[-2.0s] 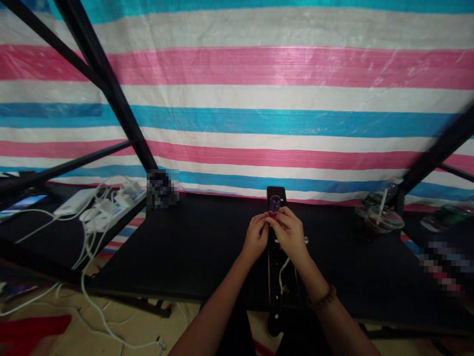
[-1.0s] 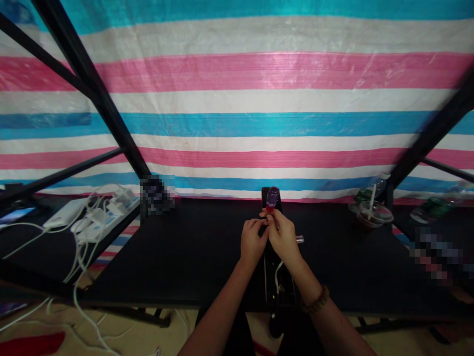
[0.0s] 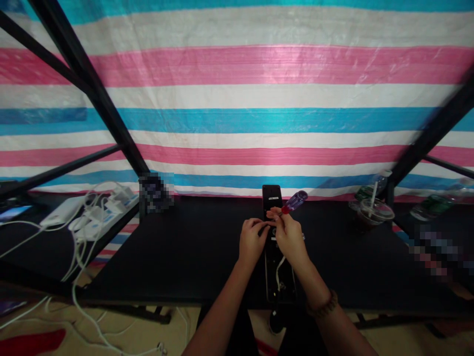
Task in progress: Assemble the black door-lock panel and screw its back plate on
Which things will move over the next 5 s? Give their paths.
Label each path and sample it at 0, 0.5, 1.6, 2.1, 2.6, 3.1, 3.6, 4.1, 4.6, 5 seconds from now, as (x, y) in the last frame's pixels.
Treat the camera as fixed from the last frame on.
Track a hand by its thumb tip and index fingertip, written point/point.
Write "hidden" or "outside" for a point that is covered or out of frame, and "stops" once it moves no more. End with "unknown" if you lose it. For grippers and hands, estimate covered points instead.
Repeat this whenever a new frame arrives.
purple-handled screwdriver: (287, 209) (300, 211) (269, 205) (275, 204) (272, 202) (276, 203) (275, 204) (284, 200) (309, 203) (331, 208)
left hand: (267, 227)/(269, 224) (265, 227)/(268, 227) (265, 227)/(268, 225) (266, 226)/(269, 223) (267, 226)/(270, 222) (267, 224)/(271, 222) (267, 227)/(270, 223) (265, 227)/(267, 221) (268, 228)/(268, 221) (251, 237)/(255, 237)
right hand: (274, 216)/(269, 211) (283, 215)/(278, 214) (266, 214)/(261, 217) (268, 214)/(262, 213) (268, 214)/(261, 212) (269, 213)/(263, 209) (269, 215)/(265, 211) (276, 213)/(271, 211) (290, 212)/(286, 211) (313, 206)/(304, 210)

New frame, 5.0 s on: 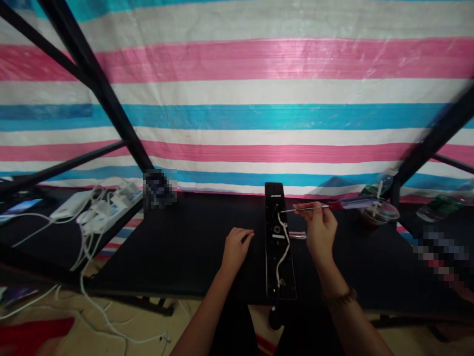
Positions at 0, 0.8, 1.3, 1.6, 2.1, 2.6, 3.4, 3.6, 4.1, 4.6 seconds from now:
purple-handled screwdriver: (333, 206) (309, 177) (300, 176) (302, 173) (297, 165) (294, 164) (287, 160) stops
left hand: (252, 234)/(255, 234) (273, 257)/(266, 237) stops
right hand: (314, 204)/(305, 208) (297, 178)/(292, 182) (289, 178)/(283, 183) (290, 176)/(286, 182) (288, 167)/(283, 175) (286, 167)/(283, 175) (280, 166)/(280, 173) (283, 167)/(284, 170) (283, 164)/(283, 166) (284, 164)/(284, 166)

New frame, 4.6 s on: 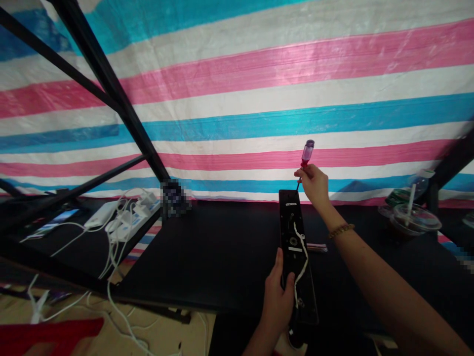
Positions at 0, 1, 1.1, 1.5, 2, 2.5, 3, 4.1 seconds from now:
purple-handled screwdriver: (304, 163) (300, 160) (300, 161) (307, 161) (316, 165) (338, 177) (328, 176) (342, 263)
left hand: (291, 273)/(280, 249) (290, 272)/(280, 249) (290, 271)/(280, 249) (289, 269)/(279, 248) (290, 270)/(279, 248) (290, 270)/(280, 248) (291, 270)/(280, 248) (278, 268)/(278, 267)
right hand: (298, 170)/(299, 171) (298, 171)/(295, 171) (297, 171)/(295, 172) (302, 172)/(298, 173) (307, 175)/(305, 173) (323, 178)/(320, 179) (314, 180)/(311, 180) (326, 265)/(319, 262)

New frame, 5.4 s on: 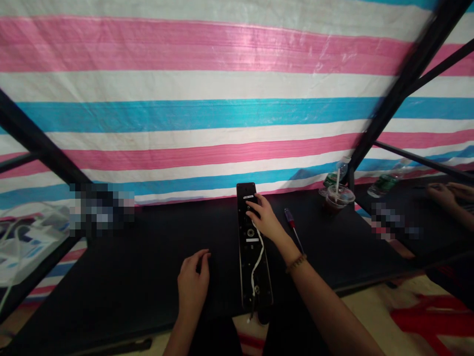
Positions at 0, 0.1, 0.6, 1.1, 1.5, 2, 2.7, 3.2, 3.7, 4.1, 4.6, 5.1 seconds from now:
black lock back plate: (253, 240) (253, 241) (298, 245) (327, 255) (319, 247) (308, 241) stops
white connector cable: (261, 250) (261, 250) (261, 250) (261, 250) (261, 250) (261, 250) (261, 250) (261, 250) (251, 212) stops
small metal plate with hole: hidden hidden (252, 239) (225, 266) (226, 282) stops
left hand: (209, 256)/(210, 253) (209, 262)/(211, 259) (246, 244)/(245, 232) (225, 261)/(223, 254) (208, 250)/(206, 240) unknown
right hand: (252, 212)/(249, 205) (248, 210)/(244, 207) (299, 255)/(292, 243) (322, 216)/(317, 217) (304, 214)/(301, 208) (252, 235)/(249, 231) (287, 242)/(286, 240) (259, 212)/(261, 204) (259, 218)/(257, 212) stops

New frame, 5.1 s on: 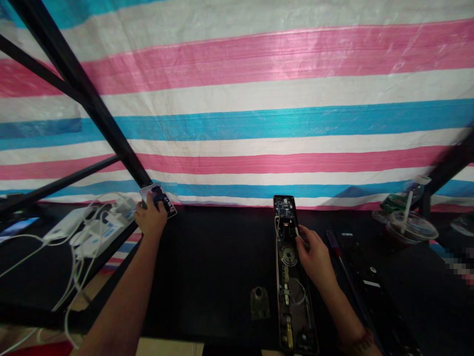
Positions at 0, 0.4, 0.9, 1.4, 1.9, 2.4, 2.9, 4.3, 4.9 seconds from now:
white connector cable: (298, 233) (298, 233) (303, 228) (335, 274) (334, 278) (337, 269) (344, 270) (339, 252) (334, 257)
left hand: (164, 202)/(149, 197) (166, 203)/(151, 199) (223, 231)/(223, 222) (301, 293)/(292, 260) (298, 291)/(293, 266) (296, 291)/(291, 267) (297, 294)/(290, 269) (288, 284)/(280, 264) (288, 285)/(280, 266)
right hand: (299, 237)/(296, 227) (299, 238)/(296, 228) (301, 228)/(296, 225) (292, 215)/(290, 214) (291, 216)/(289, 217) (303, 215)/(301, 214) (276, 215)/(271, 217) (325, 237)/(317, 234) (335, 271)/(326, 264)

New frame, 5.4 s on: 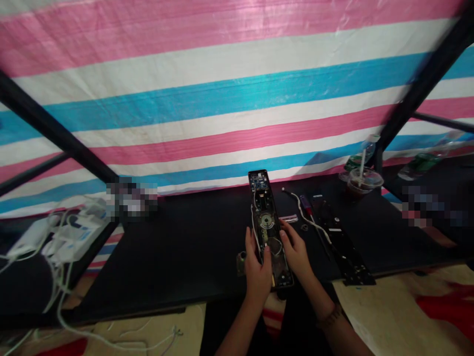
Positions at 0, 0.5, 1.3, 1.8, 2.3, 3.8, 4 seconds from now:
left hand: (263, 247)/(247, 230) (260, 250)/(257, 233) (258, 250)/(257, 234) (255, 247)/(257, 233) (258, 246)/(259, 233) (249, 235)/(250, 229) (259, 239)/(252, 229)

